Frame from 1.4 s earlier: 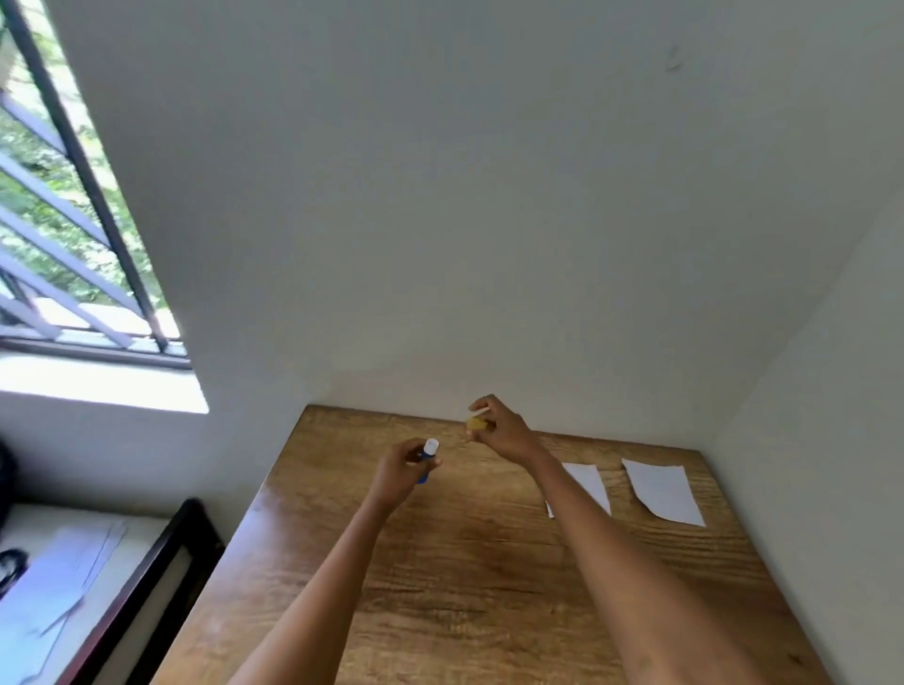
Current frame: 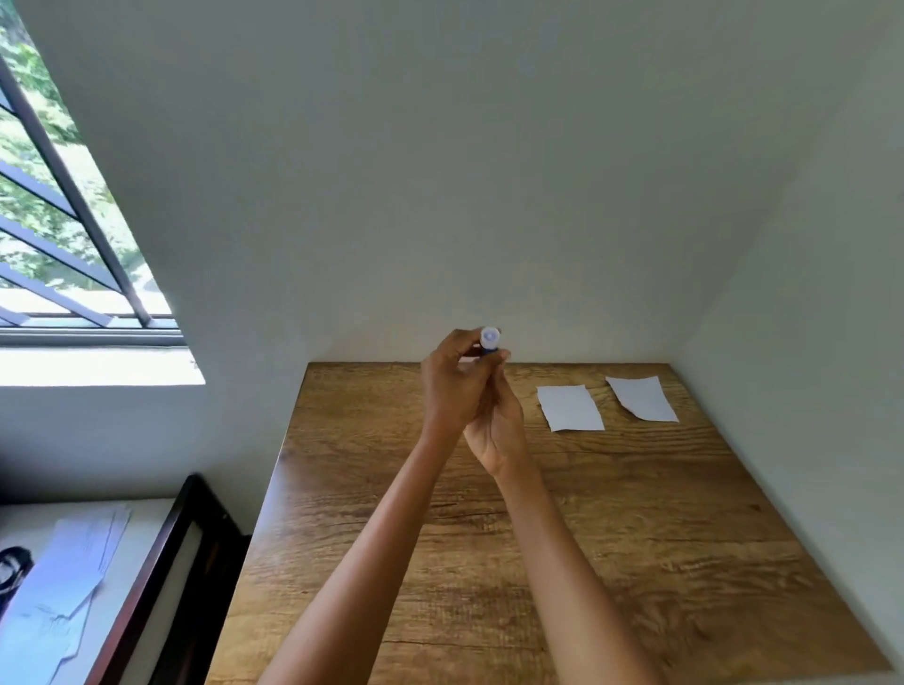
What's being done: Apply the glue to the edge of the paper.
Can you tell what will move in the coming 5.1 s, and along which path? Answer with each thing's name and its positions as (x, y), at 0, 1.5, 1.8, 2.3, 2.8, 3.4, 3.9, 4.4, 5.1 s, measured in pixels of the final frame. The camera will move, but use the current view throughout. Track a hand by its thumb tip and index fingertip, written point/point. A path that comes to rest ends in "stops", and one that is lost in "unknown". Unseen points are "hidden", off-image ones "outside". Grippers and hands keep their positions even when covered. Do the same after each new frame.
blue glue stick: (489, 343) (483, 315) (482, 324) (481, 365) (503, 392) (503, 415) (480, 406) (489, 394) (501, 393)
left hand: (501, 350)/(495, 334) (494, 324)/(497, 306) (491, 332)/(492, 316) (494, 359)/(494, 346) (513, 383)/(512, 377) (513, 407)/(511, 402) (497, 391)/(493, 382) (508, 383)/(506, 374) (511, 385)/(513, 377)
right hand: (492, 365)/(469, 352) (496, 338)/(474, 327) (497, 332)/(465, 324) (500, 368)/(474, 360) (521, 394)/(485, 401) (519, 414)/(476, 404) (503, 405)/(466, 403) (508, 395)/(464, 396) (523, 397)/(476, 395)

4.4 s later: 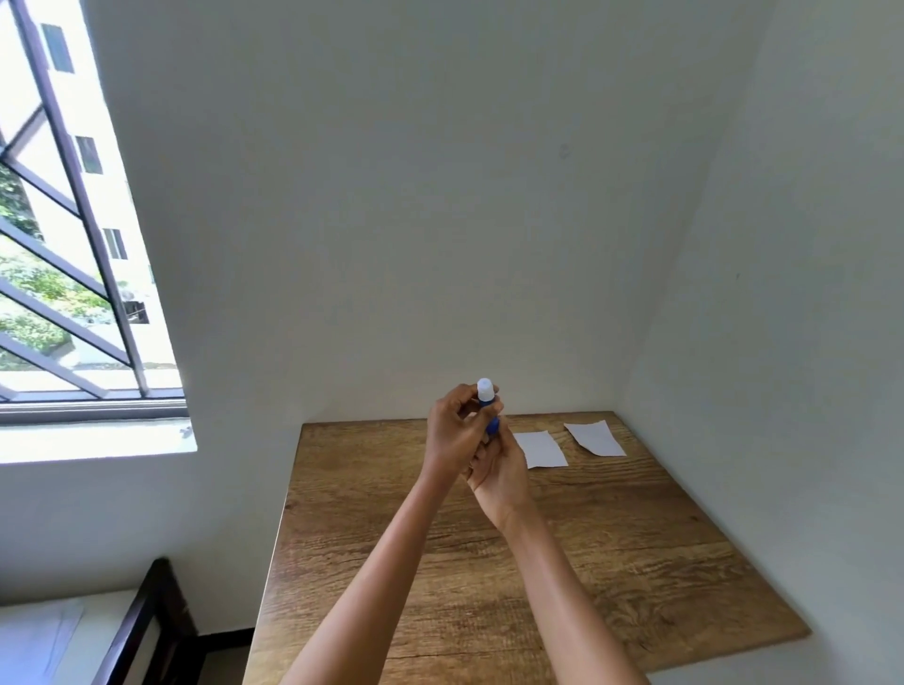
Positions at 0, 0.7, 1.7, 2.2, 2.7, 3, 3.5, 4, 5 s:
blue glue stick: (489, 408) (492, 416) (561, 432) (562, 437) (512, 517) (507, 507) (453, 501) (436, 503) (447, 501)
white paper square: (540, 449) (540, 449) (534, 446) (518, 453) (461, 542) (462, 546) stops
left hand: (499, 403)/(497, 398) (497, 412)/(499, 405) (524, 439)/(499, 440) (498, 460)/(488, 452) (445, 551)/(435, 528) (442, 557)/(428, 535) (446, 570)/(428, 543) stops
right hand: (498, 416)/(467, 416) (507, 421)/(471, 422) (569, 432)/(555, 434) (568, 443)/(559, 445) (524, 522)/(514, 528) (520, 509)/(510, 515) (450, 494)/(452, 494) (427, 500)/(436, 500) (439, 500)/(445, 498)

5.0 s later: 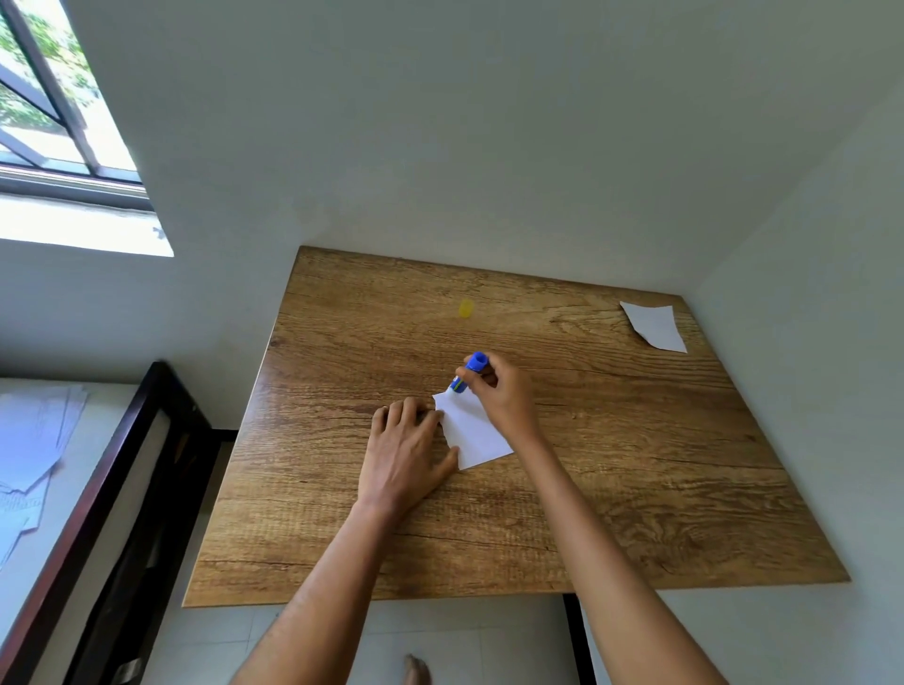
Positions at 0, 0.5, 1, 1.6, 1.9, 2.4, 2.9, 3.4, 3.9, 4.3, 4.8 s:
blue glue stick: (468, 374) (528, 367) (523, 353) (456, 352) (480, 360) (526, 364) (509, 368) (519, 409) (541, 395) (529, 368) (497, 353)
white paper square: (473, 427) (473, 420) (468, 411) (464, 409) (464, 409) (466, 410) (464, 411) (464, 411) (457, 414) (457, 396) (454, 394)
left hand: (455, 450)/(435, 419) (451, 456)/(430, 421) (487, 452)/(473, 417) (484, 449)/(473, 408) (485, 449)/(473, 409) (485, 450)/(472, 412) (484, 450)/(473, 410) (484, 451)/(474, 411) (453, 430)/(456, 416) (469, 421)/(468, 394) (468, 411)/(468, 381)
right hand: (458, 371)/(464, 369) (530, 354)/(532, 360) (526, 342)/(525, 348) (447, 346)/(455, 346) (473, 350)/(480, 354) (522, 353)/(528, 360) (503, 359)/(510, 359) (509, 400)/(516, 400) (540, 382)/(541, 385) (525, 357)/(526, 361) (490, 347)/(498, 352)

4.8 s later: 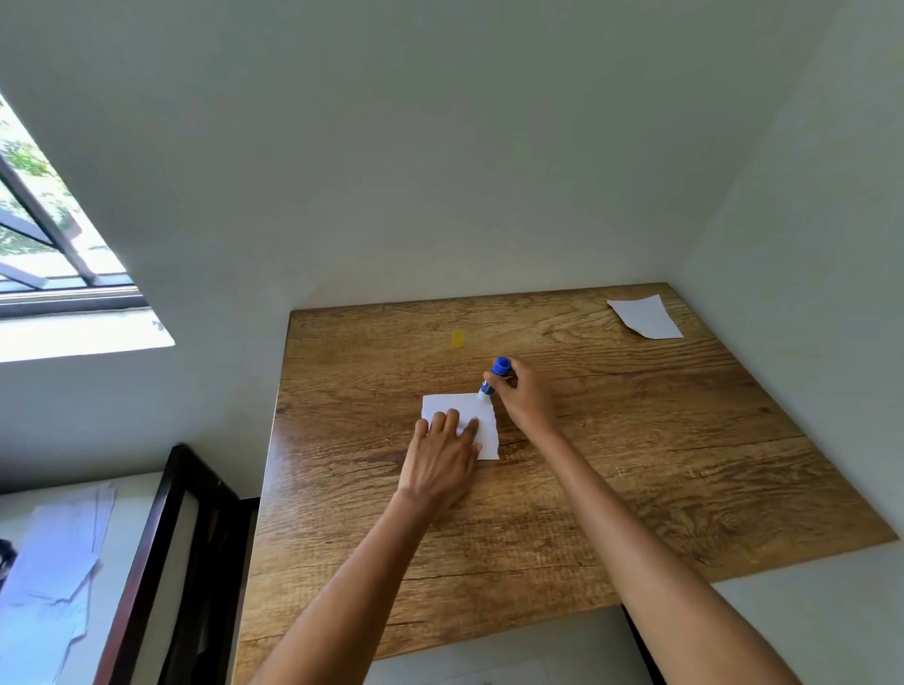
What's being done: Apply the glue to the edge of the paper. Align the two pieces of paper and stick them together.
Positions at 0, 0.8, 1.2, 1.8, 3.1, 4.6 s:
blue glue stick: (494, 377) (514, 428) (547, 384) (526, 334) (509, 323) (510, 322)
white paper square: (460, 425) (460, 425) (465, 410) (463, 396) (463, 413) (463, 413)
left hand: (476, 439)/(471, 410) (475, 444)/(470, 412) (482, 423)/(479, 402) (490, 418)/(496, 407) (512, 333)/(505, 311) (629, 339)/(619, 327)
right hand: (486, 373)/(495, 376) (502, 421)/(510, 417) (554, 384)/(554, 387) (522, 340)/(527, 329) (508, 331)/(512, 320) (670, 322)/(681, 318)

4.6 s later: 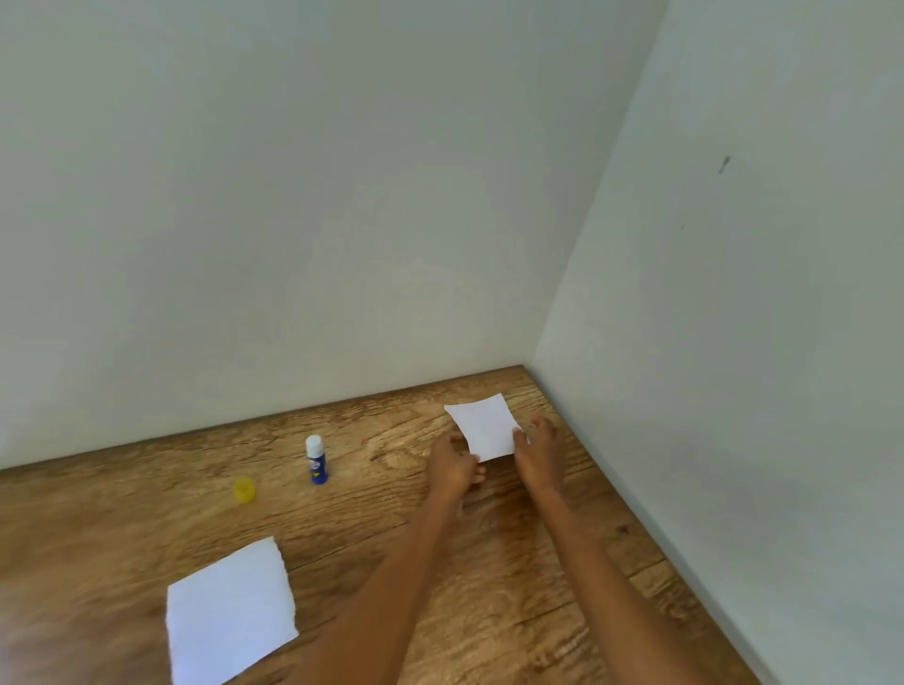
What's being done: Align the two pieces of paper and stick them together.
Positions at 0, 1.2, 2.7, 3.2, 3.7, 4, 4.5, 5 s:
curled white paper square: (484, 427) (209, 602) (212, 624) stops
left hand: (472, 457)/(463, 438) outside/(187, 672) (158, 666)/(145, 653) (159, 667)/(152, 643) (160, 665)/(165, 612) (173, 662)/(161, 601) outside/(166, 583) (179, 681)/(158, 585)
right hand: (518, 429)/(531, 419) (287, 583)/(283, 588) (286, 605)/(287, 612) (290, 608)/(293, 612) (289, 607)/(292, 614) (288, 609)/(292, 616) (289, 611)/(289, 617) (284, 612)/(284, 621)

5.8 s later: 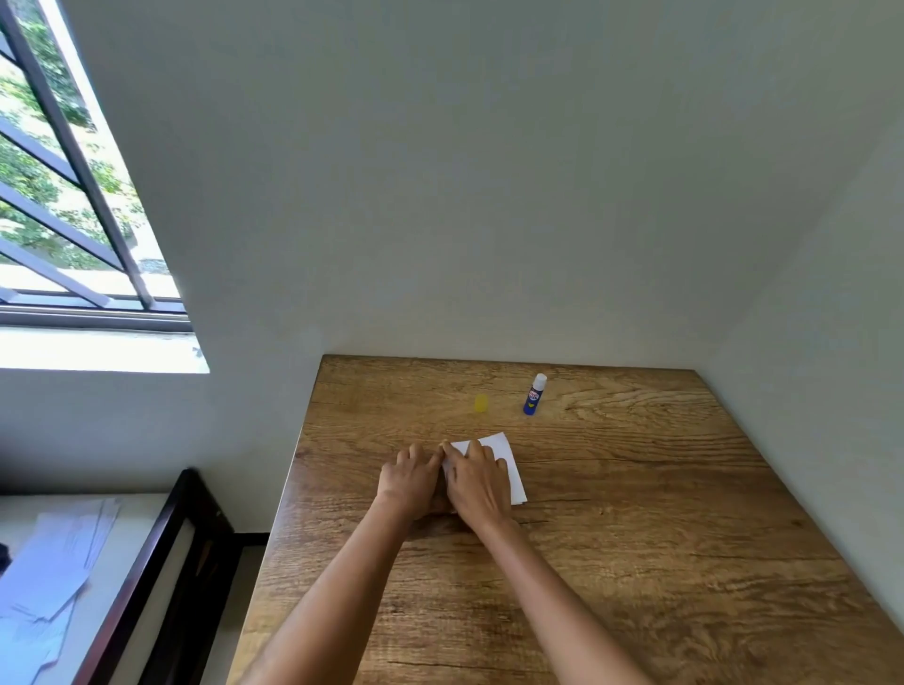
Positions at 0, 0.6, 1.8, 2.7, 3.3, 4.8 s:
right hand: (450, 456)/(448, 436) (510, 447)/(509, 433) (478, 447)/(506, 465) (448, 503)/(478, 503) (458, 527)/(456, 503) (490, 483)/(501, 460)

